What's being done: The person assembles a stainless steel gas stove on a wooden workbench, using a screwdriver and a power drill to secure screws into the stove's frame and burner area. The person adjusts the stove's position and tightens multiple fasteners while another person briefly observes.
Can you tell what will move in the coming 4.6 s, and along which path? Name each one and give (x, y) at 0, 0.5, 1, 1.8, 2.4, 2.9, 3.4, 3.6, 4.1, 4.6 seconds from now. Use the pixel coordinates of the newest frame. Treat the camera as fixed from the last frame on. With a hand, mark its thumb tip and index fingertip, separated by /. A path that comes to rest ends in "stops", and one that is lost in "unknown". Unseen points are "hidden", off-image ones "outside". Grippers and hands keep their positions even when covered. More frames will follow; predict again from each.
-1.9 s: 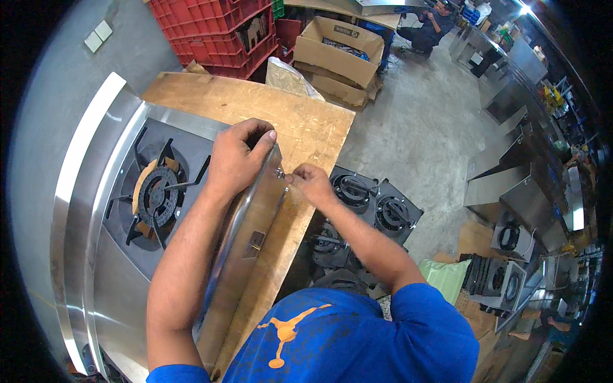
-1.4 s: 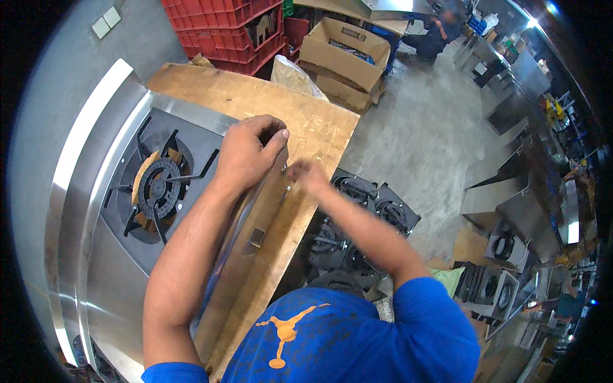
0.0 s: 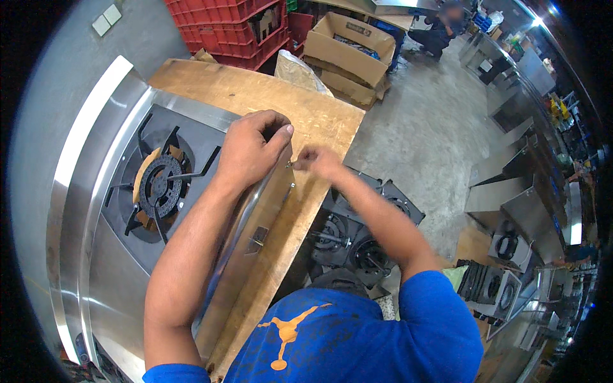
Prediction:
small silver wrench: (300, 164) (302, 162) (284, 179) (304, 153) (304, 164) (286, 179) (303, 157) (302, 151) (296, 167) (300, 141)
left hand: (288, 130)/(282, 127) (287, 132)/(282, 127) (287, 130)/(281, 125) (289, 131)/(284, 127) (278, 131)/(261, 121) stops
right hand: (288, 165)/(296, 166) (297, 167)/(310, 162) (282, 179)/(274, 184) (298, 162)/(307, 154) (300, 170)/(314, 168) (285, 177)/(277, 191) (298, 165)/(318, 155) (297, 162)/(312, 149) (294, 169)/(305, 179) (301, 156)/(308, 130)

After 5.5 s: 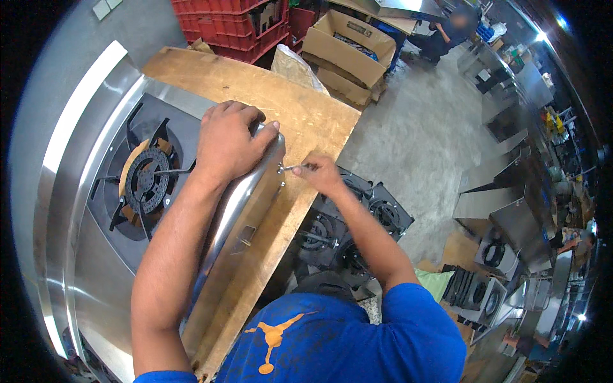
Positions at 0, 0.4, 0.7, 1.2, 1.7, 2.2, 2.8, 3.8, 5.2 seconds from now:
small silver wrench: (295, 168) (298, 146) (300, 142) (289, 167) (294, 148) (299, 141) (297, 161) (287, 174) (291, 204)
right hand: (291, 169)/(302, 169) (299, 157)/(317, 136) (299, 156)/(313, 135) (287, 169)/(294, 179) (288, 154)/(301, 152) (296, 155)/(313, 136) (292, 164)/(303, 161) (286, 179)/(291, 177) (286, 200)/(285, 188)

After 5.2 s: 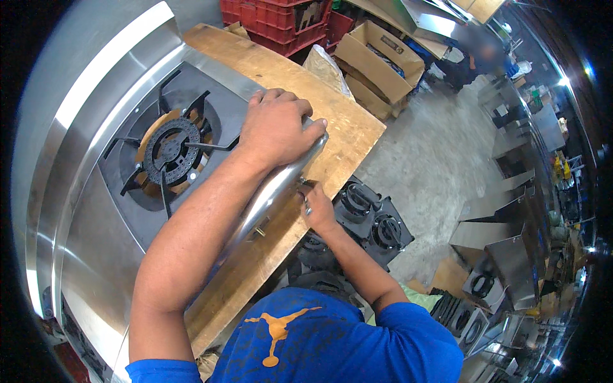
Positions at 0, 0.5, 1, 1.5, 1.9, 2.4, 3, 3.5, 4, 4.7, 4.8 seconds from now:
small silver wrench: (306, 202) (327, 169) (327, 172) (321, 180) (333, 173) (322, 177) (323, 179) (327, 168) (317, 184) (328, 163) (334, 165)
right hand: (302, 198)/(303, 186) (323, 164)/(324, 165) (328, 164)/(326, 168) (319, 177)/(317, 175) (326, 172)/(327, 171) (316, 175)/(315, 174) (315, 180)/(318, 175) (323, 165)/(323, 166) (313, 190)/(311, 184) (323, 161)/(322, 165) (330, 160)/(329, 163)

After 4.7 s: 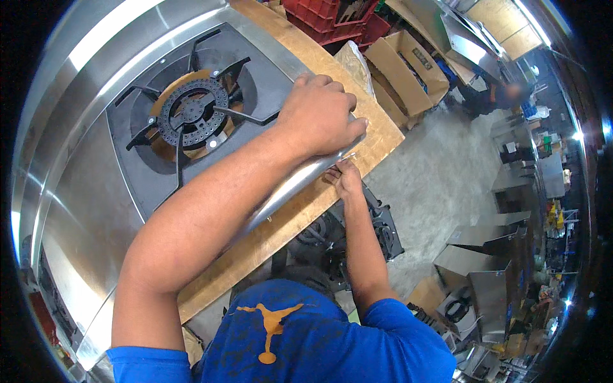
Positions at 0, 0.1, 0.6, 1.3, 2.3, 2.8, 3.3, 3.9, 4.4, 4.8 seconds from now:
small silver wrench: (343, 160) (349, 163) (314, 198) (347, 166) (324, 187) (353, 165) (321, 188) (367, 155) (164, 338) (107, 353)
left hand: (360, 123)/(342, 106) (360, 123)/(343, 108) (361, 123)/(343, 106) (361, 127)/(344, 110) (360, 124)/(342, 107) (361, 124)/(343, 108) (361, 123)/(343, 107) (378, 166)/(368, 149) (161, 345)/(162, 335) (106, 354)/(106, 347)
right hand: (338, 157)/(335, 160) (345, 157)/(343, 160) (315, 198)/(311, 185) (339, 167)/(337, 165) (323, 188)/(321, 179) (347, 162)/(346, 162) (320, 190)/(317, 181) (359, 151)/(353, 153) (167, 344)/(164, 335) (99, 363)/(96, 354)

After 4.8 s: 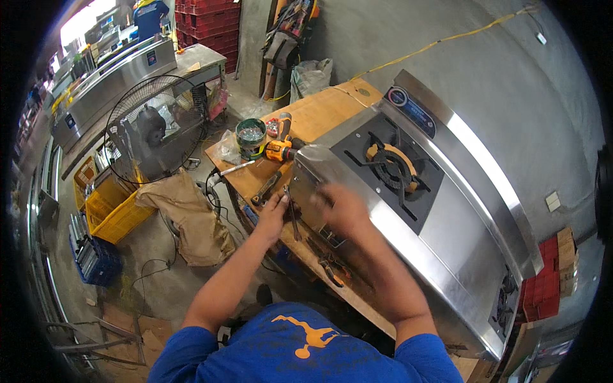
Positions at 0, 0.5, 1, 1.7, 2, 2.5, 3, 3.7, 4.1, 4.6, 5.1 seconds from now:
small silver wrench: (286, 194) (288, 195) (293, 189) (287, 183) (296, 187) (290, 183) (289, 178) (295, 188) (294, 184) (284, 187) (287, 191)
left hand: (289, 196)/(295, 197) (291, 198)/(292, 196) (299, 190)/(295, 192) (291, 188)/(279, 178) (301, 189)/(294, 181) (297, 187)/(279, 181) (292, 186)/(281, 172) (299, 189)/(294, 190) (301, 186)/(289, 182) (290, 189)/(277, 192) (294, 190)/(284, 198)
right hand: (314, 200)/(320, 195) (305, 130)/(311, 130) (308, 129)/(311, 131) (306, 133)/(309, 133) (306, 134)/(310, 134) (306, 132)/(310, 134) (308, 132)/(311, 132) (309, 132)/(312, 132) (307, 132)/(310, 133) (301, 133)/(306, 133) (301, 134)/(305, 132)

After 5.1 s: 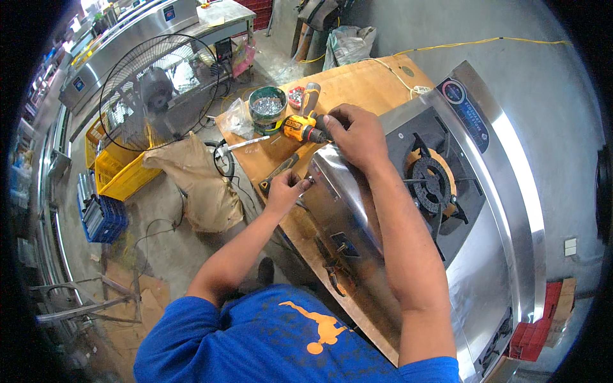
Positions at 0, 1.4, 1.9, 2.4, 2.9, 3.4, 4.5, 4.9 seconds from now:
small silver wrench: (302, 181) (298, 173) (302, 176) (305, 181) (299, 163) (307, 185) (271, 180) (276, 177)
left hand: (310, 184)/(298, 187) (303, 187)/(282, 169) (311, 181)/(296, 175) (311, 183)/(296, 184) (303, 174)/(287, 154) (314, 184)/(307, 191) (282, 183)/(283, 188) (285, 176)/(283, 182)

